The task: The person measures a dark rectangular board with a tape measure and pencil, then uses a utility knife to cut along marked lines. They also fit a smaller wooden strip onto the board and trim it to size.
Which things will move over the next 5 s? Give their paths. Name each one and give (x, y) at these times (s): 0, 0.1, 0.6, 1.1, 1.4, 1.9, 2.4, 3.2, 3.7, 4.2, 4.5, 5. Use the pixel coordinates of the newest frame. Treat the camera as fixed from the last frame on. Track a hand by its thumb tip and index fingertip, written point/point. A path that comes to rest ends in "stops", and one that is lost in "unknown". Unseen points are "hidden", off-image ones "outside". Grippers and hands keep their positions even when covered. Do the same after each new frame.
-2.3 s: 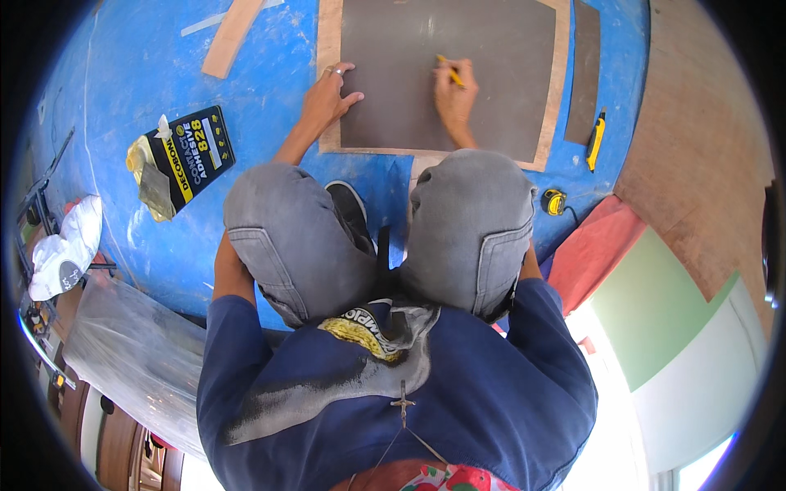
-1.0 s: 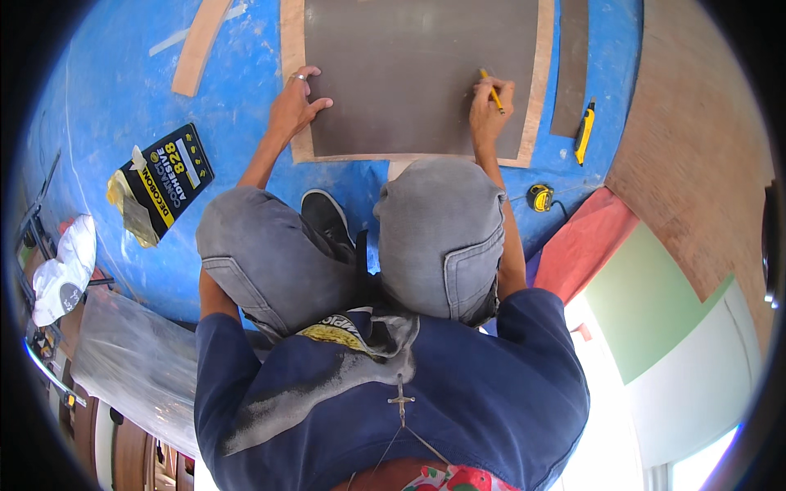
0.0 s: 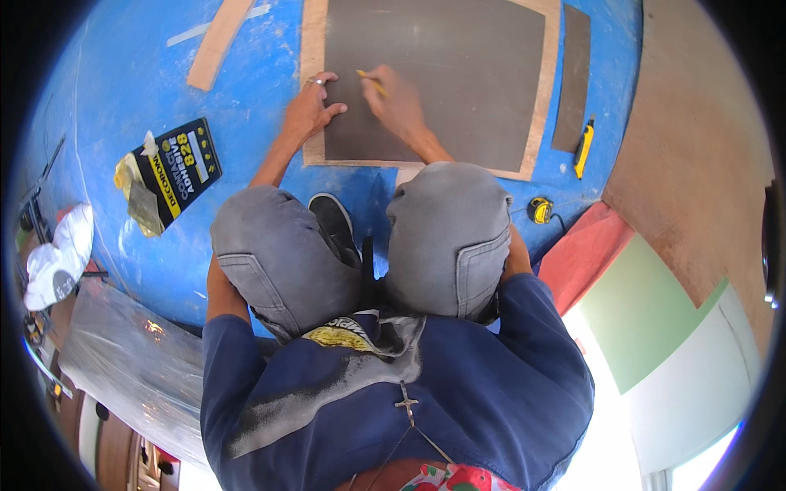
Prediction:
yellow pencil: (372, 82) (391, 84) (411, 78) (417, 63) (504, 44) (664, 472) hidden hidden hidden hidden hidden hidden
yellow and black tape measure: (540, 210) (540, 210) (540, 210) (540, 210) (540, 210) (540, 210) (540, 210) (471, 156) (402, 152) (543, 172) (548, 171) (555, 165)
left hand: (344, 108)/(334, 77) (344, 107)/(334, 77) (345, 107)/(335, 78) (346, 107)/(335, 77) (346, 107)/(337, 78) (346, 104)/(337, 75) (344, 100)/(335, 71) (387, 123)/(395, 111) (386, 145)/(384, 137) (310, 118)/(310, 116) (318, 125)/(319, 123) (321, 127)/(320, 123)
right hand: (367, 81)/(370, 76) (382, 82)/(384, 78) (400, 74)/(404, 72) (409, 61)/(410, 62) (493, 35)/(491, 33) outside/(664, 484) unknown

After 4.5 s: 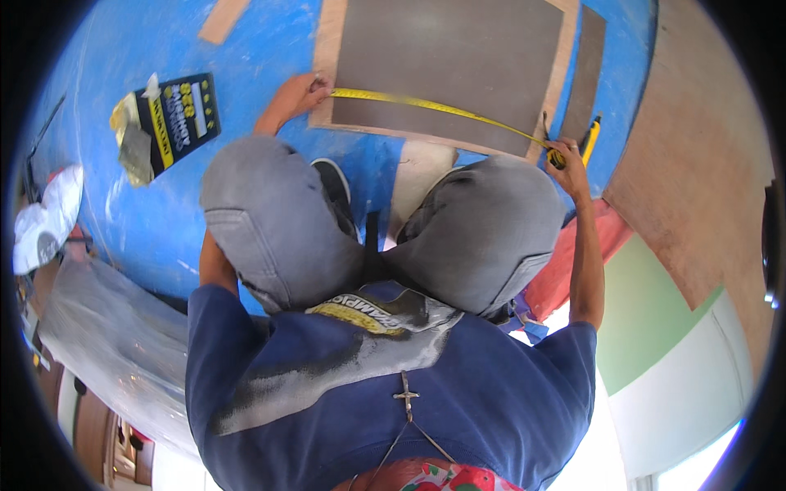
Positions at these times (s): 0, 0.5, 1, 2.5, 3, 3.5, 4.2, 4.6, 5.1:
yellow pencil: hidden hidden hidden hidden hidden (760, 200) (586, 39) stops
yellow and black tape measure: (556, 157) (563, 153) (588, 95) (579, 31) (580, 37) (579, 39) (578, 35) stops
left hand: (326, 92)/(327, 90) (329, 93)/(329, 89) (333, 9)/(331, 6) outside outside outside outside outside outside
right hand: (546, 163)/(548, 142) (550, 160)/(550, 139) (576, 103)/(576, 84) (567, 38)/(570, 17) (609, 15)/(612, 7) unknown

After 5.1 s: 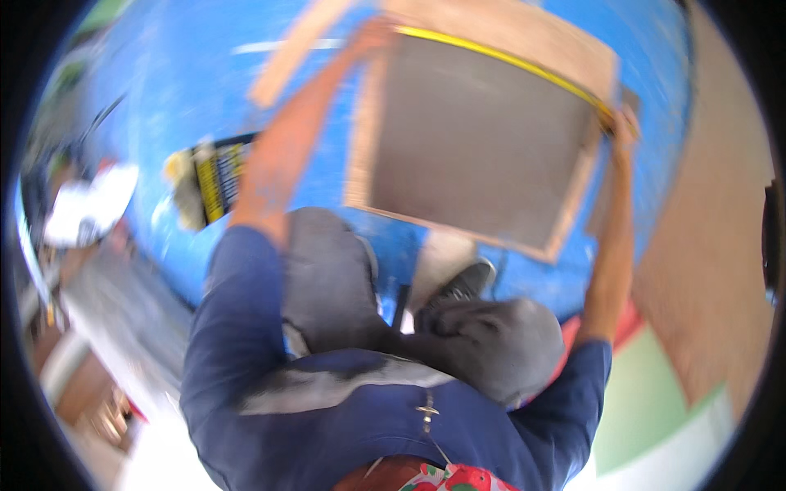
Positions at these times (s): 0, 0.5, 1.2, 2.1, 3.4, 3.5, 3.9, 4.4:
left hand: (395, 34)/(397, 29) (419, 35)/(423, 30) (406, 22)/(404, 19) (401, 30)/(398, 30) stops

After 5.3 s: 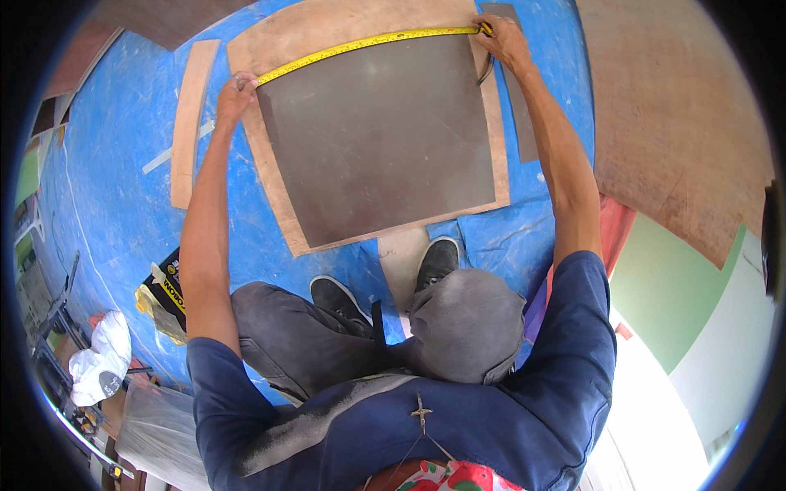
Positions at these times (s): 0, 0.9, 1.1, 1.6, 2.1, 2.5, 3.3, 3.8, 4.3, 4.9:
yellow and black tape measure: (486, 29) (508, 39) (519, 45) stops
right hand: (479, 34)/(476, 20) (488, 39)/(486, 21) (474, 29)/(471, 20) (467, 33)/(467, 33) (463, 37)/(461, 39) stops

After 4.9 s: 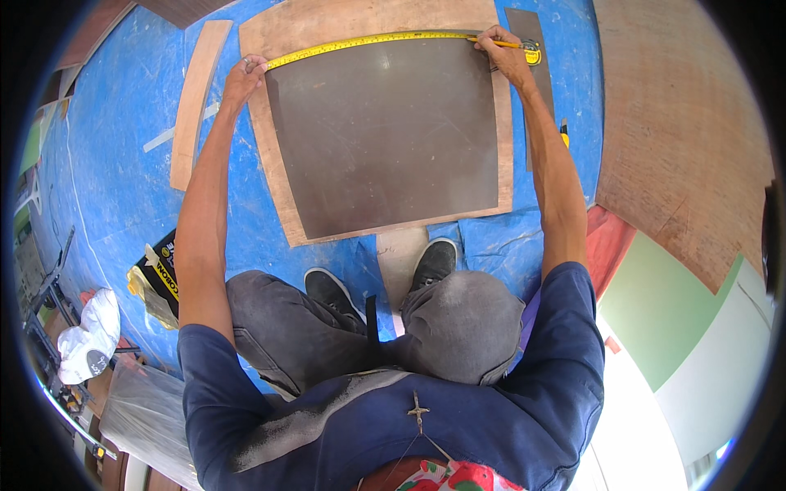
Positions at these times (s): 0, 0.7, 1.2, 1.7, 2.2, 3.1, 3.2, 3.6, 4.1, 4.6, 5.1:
yellow pencil: (497, 43) (528, 56) (541, 190) (539, 195) (535, 199) (524, 200) (521, 198) stops
yellow and black tape measure: (531, 53) (519, 53) (525, 193) (522, 204) (521, 205) (516, 205) stops
left hand: (266, 64)/(267, 64) (262, 69)/(261, 68) (297, 221)/(296, 217) (309, 217)/(307, 216) stops
right hand: (480, 37)/(480, 41) (510, 53)/(516, 34) (526, 187)/(528, 169) (522, 196)/(527, 180) (519, 200)/(526, 182) (507, 194)/(507, 195) stops

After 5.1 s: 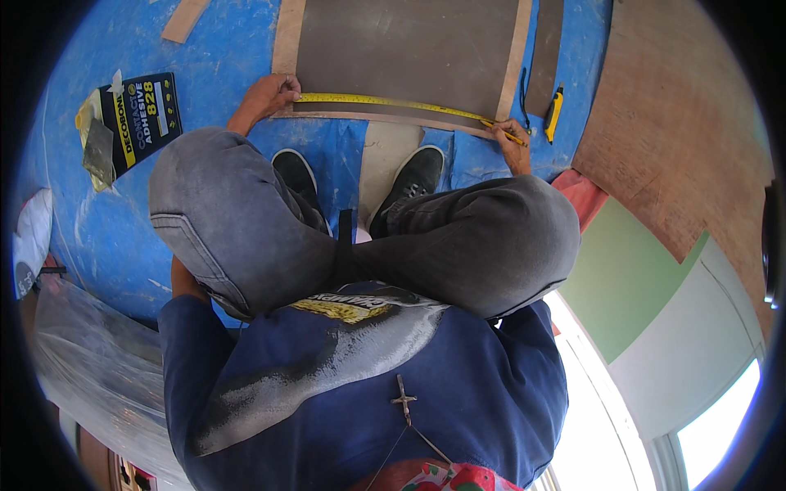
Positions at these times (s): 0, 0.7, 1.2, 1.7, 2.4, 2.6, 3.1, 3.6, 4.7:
yellow pencil: (506, 134) (508, 135) (509, 133) (534, 143) hidden hidden hidden hidden hidden
yellow and black tape measure: (507, 133) (507, 133) (509, 133) (515, 139) (524, 137) (525, 127) (388, 66) (261, 67) (195, 95)
left hand: (295, 95)/(293, 94) (296, 95)/(295, 94) (296, 97)/(294, 95) (296, 97)/(294, 94) (295, 93)/(294, 89) (295, 83)/(294, 78) (331, 77)/(336, 69) (267, 67)/(252, 54) (220, 7)/outside
right hand: (495, 127)/(494, 129) (494, 128)/(494, 129) (495, 127)/(496, 129) (513, 127)/(514, 123) (516, 140)/(535, 119) (516, 129)/(538, 108) (378, 77)/(389, 39) (452, 46)/(452, 33) unknown

